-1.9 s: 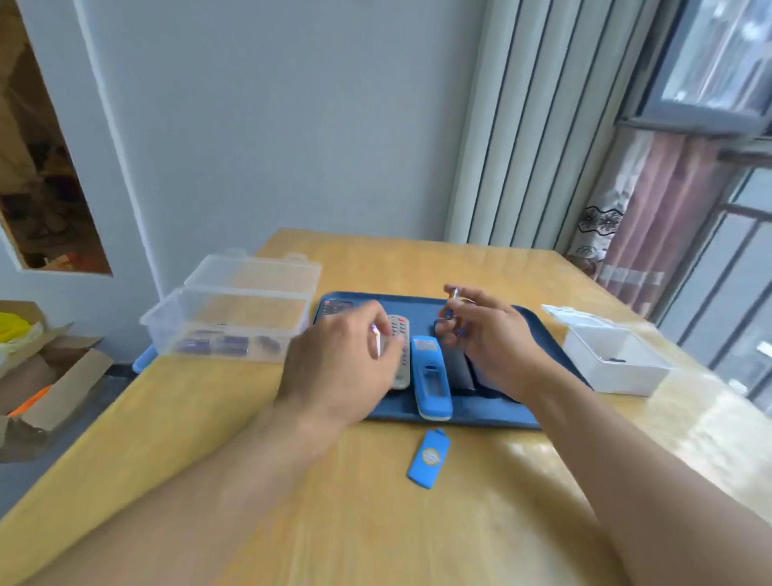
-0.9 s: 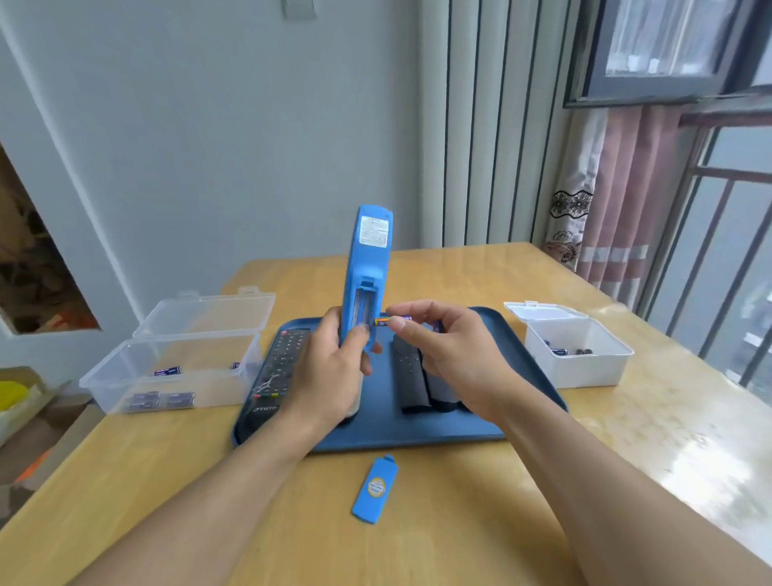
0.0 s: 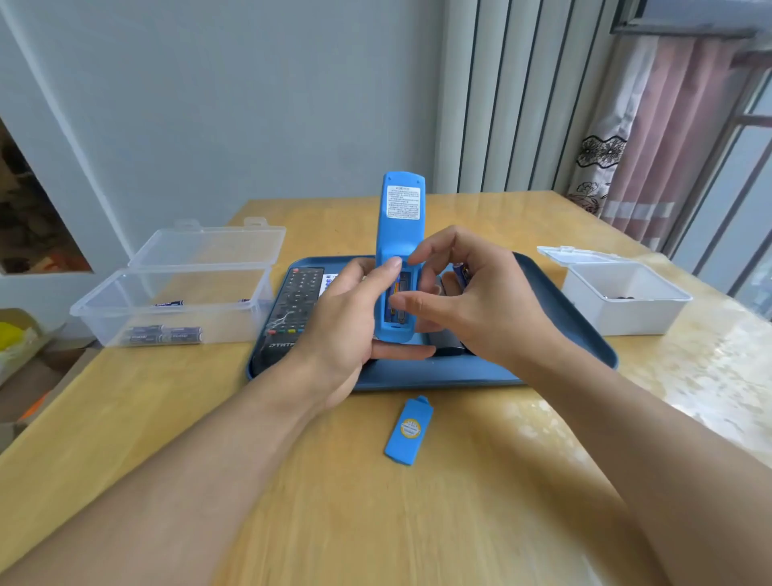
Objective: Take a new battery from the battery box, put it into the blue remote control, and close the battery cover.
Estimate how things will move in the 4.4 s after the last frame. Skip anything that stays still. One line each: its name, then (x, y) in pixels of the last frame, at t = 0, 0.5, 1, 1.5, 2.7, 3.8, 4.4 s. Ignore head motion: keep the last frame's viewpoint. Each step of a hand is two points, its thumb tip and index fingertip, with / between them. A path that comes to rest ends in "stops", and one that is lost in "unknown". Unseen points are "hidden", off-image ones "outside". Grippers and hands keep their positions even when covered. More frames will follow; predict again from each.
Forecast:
blue remote control: (399, 257) (374, 253) (372, 252) (372, 262) (351, 251) (373, 254) (360, 252)
blue and orange battery: (397, 296) (380, 287) (384, 294) (382, 303) (381, 287) (392, 293) (361, 292)
blue and orange battery: (462, 274) (462, 273) (457, 279) (453, 268) (407, 269) (399, 290) (371, 288)
left hand: (396, 261)/(414, 268) (371, 257)/(399, 259) (384, 265)/(386, 252) (374, 275)/(386, 266) (381, 266)/(359, 248) (389, 265)/(390, 249) (366, 247)/(364, 220)
right hand: (394, 300)/(412, 269) (400, 277)/(412, 265) (393, 298)/(408, 274) (413, 276)/(414, 247) (404, 274)/(410, 266) (404, 296)/(437, 286) (415, 460)/(399, 414)

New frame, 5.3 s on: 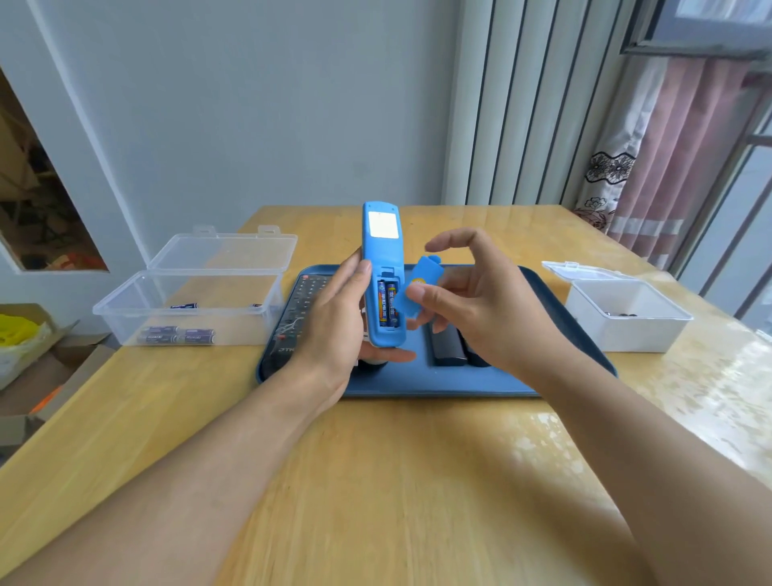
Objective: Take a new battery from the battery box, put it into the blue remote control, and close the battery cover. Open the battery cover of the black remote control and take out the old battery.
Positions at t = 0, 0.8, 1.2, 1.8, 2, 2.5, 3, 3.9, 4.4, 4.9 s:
blue remote control: (385, 274) (405, 272) (414, 268) (371, 298) (404, 261) (412, 311) (412, 319) stops
blue battery cover: (420, 285) (404, 306) (407, 304) hidden hidden hidden hidden hidden hidden hidden
slim black remote control: (446, 341) (446, 341) (446, 341) (446, 341) (446, 341) (446, 341) (446, 341) (446, 320) (448, 294) (361, 243)
left hand: (369, 262)/(388, 241) (385, 268)/(401, 232) (392, 266)/(410, 238) (345, 259)/(396, 272) (353, 260)/(385, 265) (376, 317)/(383, 311) (378, 315)/(380, 298) (417, 332)/(419, 313) (415, 330)/(417, 303) (367, 251)/(366, 254)
right hand: (410, 287)/(425, 258) (404, 306)/(451, 287) (403, 304)/(456, 289) (382, 349)/(372, 302) (421, 272)/(417, 250) (410, 335)/(408, 309) (407, 358)/(408, 336) (414, 361)/(463, 350) (457, 315)/(463, 297) (420, 266)/(422, 262)

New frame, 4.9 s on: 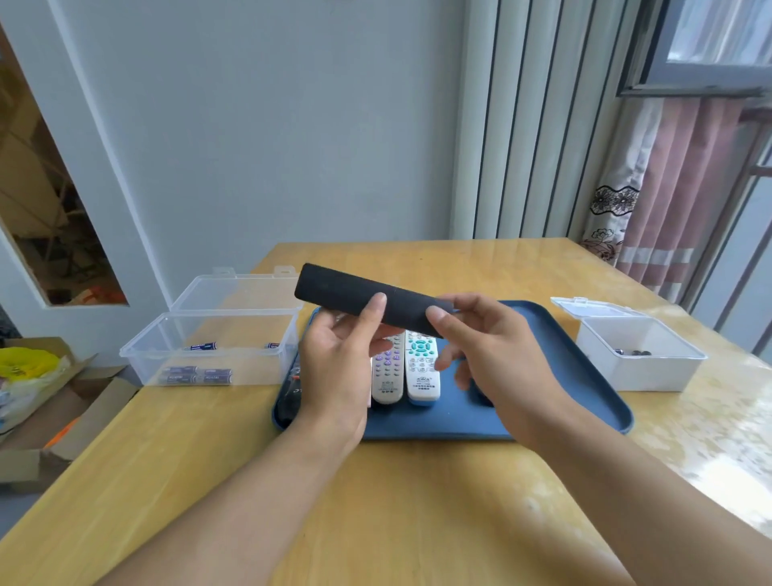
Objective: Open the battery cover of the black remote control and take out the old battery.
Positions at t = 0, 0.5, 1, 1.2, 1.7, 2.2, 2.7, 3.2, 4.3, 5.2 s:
slim black remote control: (376, 301) (378, 311) (378, 302) (330, 299) (370, 315) (388, 312) (403, 313) (404, 316) (401, 327) (397, 332)
black battery cover: (426, 314) (428, 322) (431, 318) (437, 358) (421, 409) (417, 426) stops
dark purple battery: hidden hidden hidden (358, 343) (366, 354) (382, 355) (401, 359) (407, 350) hidden hidden
dark purple battery: hidden hidden hidden (368, 337) (376, 353) (394, 355) (410, 359) hidden (394, 355) (393, 360)
left hand: (380, 296)/(379, 299) (405, 318)/(395, 308) (389, 305)/(383, 304) (346, 294)/(354, 298) (364, 303)/(377, 290) (374, 302)/(399, 281) (396, 307)/(406, 281) (401, 310)/(409, 277) (394, 310)/(423, 322) (393, 311)/(427, 327)
right hand: (431, 310)/(433, 306) (433, 314)/(429, 321) (432, 313)/(440, 318) (435, 349)/(459, 344) (420, 423)/(448, 394) (392, 365)/(390, 339) (382, 389)/(404, 341) (392, 356)/(415, 350) (397, 380)/(381, 373) (402, 370)/(384, 354)

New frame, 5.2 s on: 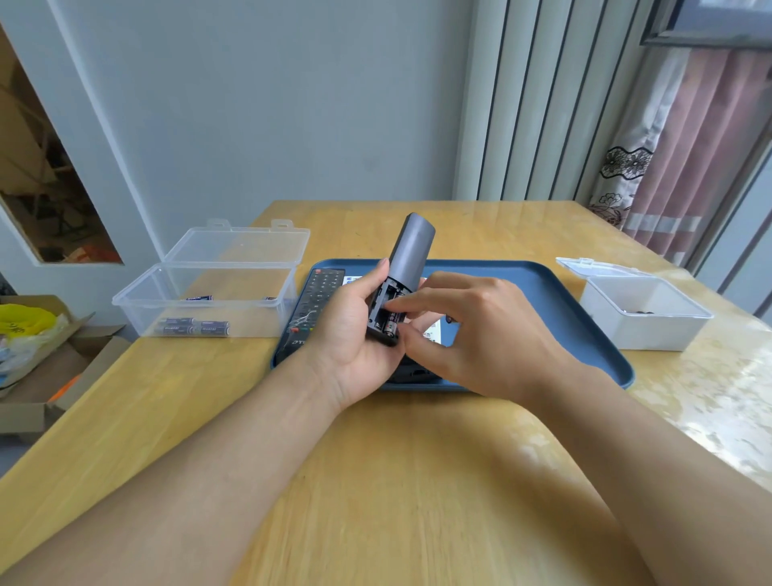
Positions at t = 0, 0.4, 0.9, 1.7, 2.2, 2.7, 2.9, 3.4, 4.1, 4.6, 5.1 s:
slim black remote control: (401, 278) (401, 277) (401, 276) (398, 278) (400, 283) (396, 280) (393, 276) (404, 276) (400, 289) (383, 334) (375, 351)
dark purple battery: hidden hidden hidden hidden hidden (488, 286) (542, 257) hidden hidden hidden hidden
dark purple battery: (394, 312) (396, 309) (396, 310) (396, 304) (387, 325) (470, 288) (530, 255) hidden hidden hidden hidden
left hand: (396, 262)/(430, 280) (396, 261)/(430, 275) (399, 258)/(429, 273) (394, 263)/(422, 280) (397, 269)/(424, 282) (389, 269)/(419, 282) (385, 266)/(417, 277) (394, 266)/(422, 269) (392, 284)/(409, 284) (344, 267)/(334, 255) (341, 263)/(335, 234)
right hand: (404, 320)/(385, 305) (398, 329)/(382, 311) (397, 333)/(384, 318) (402, 324)/(383, 323) (393, 322)/(381, 314) (467, 292)/(452, 294) (535, 266)/(512, 257) (639, 304)/(628, 312) (417, 347)/(412, 304) (400, 363)/(391, 358) (399, 384)/(401, 358)

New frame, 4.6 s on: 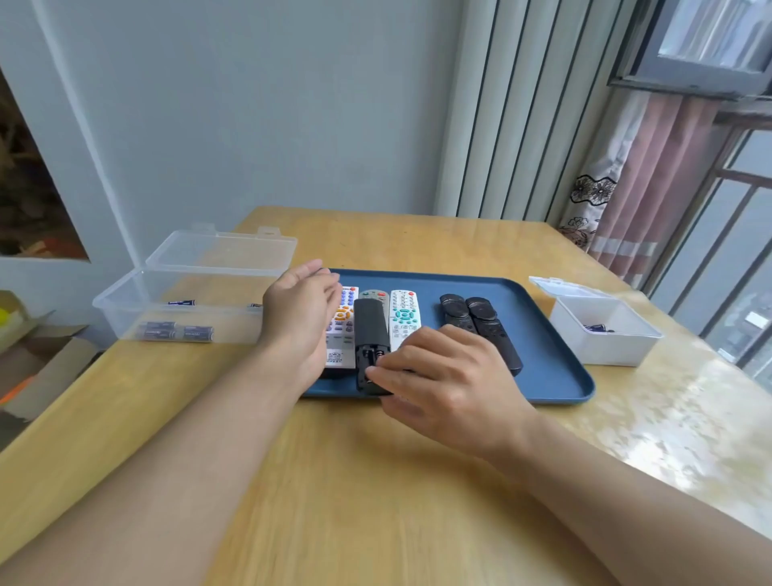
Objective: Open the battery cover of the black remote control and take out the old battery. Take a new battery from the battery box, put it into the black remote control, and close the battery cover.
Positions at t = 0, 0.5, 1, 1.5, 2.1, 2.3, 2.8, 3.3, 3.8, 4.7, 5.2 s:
slim black remote control: (372, 344) (370, 361) (360, 377) stops
dark purple battery: hidden hidden hidden hidden hidden hidden hidden (192, 321) (202, 320) (326, 268) (403, 280)
dark purple battery: hidden (264, 308) (264, 308) (264, 308) (248, 314) (231, 305) (166, 303) (177, 301) (193, 304) (346, 279) (438, 288)
clear plastic battery box: (193, 300) (193, 300) (212, 302) (194, 303) (194, 300) (192, 298) (192, 283) (194, 280) (195, 279) (212, 295) (199, 298)
left hand: (333, 279)/(322, 266) (331, 274)/(325, 246) (167, 292)/(154, 248) (112, 307)/(95, 268) (89, 315)/(89, 275) (77, 320)/(76, 278) (75, 308)/(58, 269) (72, 311)/(54, 269) (71, 311)/(55, 275) (103, 301)/(104, 274) (388, 329)/(319, 363)
right hand: (385, 373)/(377, 367) (384, 392)/(387, 368) (281, 270)/(265, 269) (267, 284)/(240, 292) (243, 290)/(230, 306) (229, 306)/(218, 306) (176, 291)/(159, 305) (197, 278)/(189, 286) (203, 292)/(186, 287) (320, 267)/(306, 257) (399, 272)/(403, 261)

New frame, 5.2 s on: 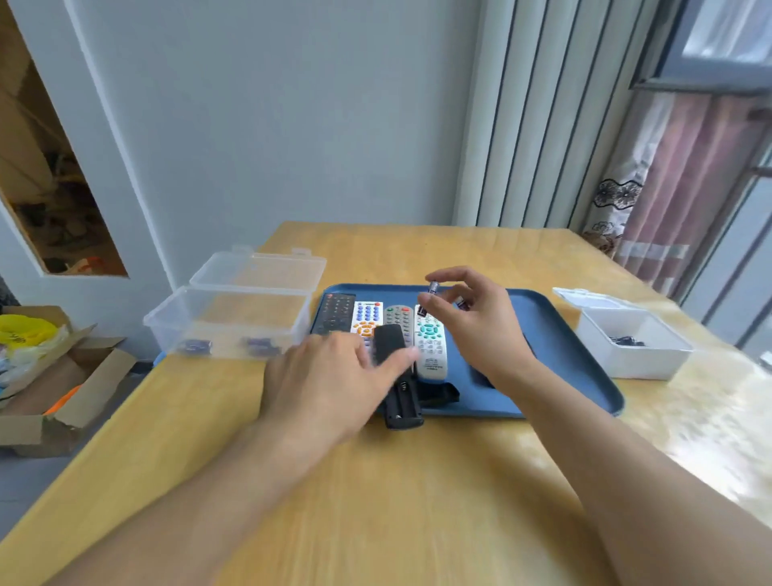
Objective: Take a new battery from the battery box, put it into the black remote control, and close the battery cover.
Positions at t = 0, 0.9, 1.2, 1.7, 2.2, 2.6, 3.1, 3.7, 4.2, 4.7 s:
slim black remote control: (397, 376) (390, 288) (396, 296) (399, 294) (379, 287) (366, 291) (354, 289) stops
dark purple battery: (428, 298) (409, 301) (393, 321) (399, 339) (389, 328) (388, 328) (387, 320) (390, 320) (393, 322) (389, 316)
dark purple battery: (462, 304) (456, 302) (446, 313) (450, 313) (452, 314) (425, 291) (407, 304) (405, 305) (435, 291) (405, 305)
left hand: (415, 348)/(350, 380) (389, 294)/(407, 311) (373, 279)/(419, 320) (403, 302)/(423, 318) (385, 298)/(400, 299) (380, 302)/(391, 296) (377, 295)/(385, 291) (382, 299)/(385, 294) (381, 297)/(385, 293) (367, 293)/(383, 290)
right hand: (424, 291)/(428, 280) (410, 298)/(420, 289) (396, 318)/(405, 306) (399, 327)/(417, 294) (446, 286)/(435, 284) (418, 296)/(418, 290) (406, 314)/(424, 309) (410, 317)/(415, 308) (419, 292)/(406, 274) (410, 313)/(399, 296)

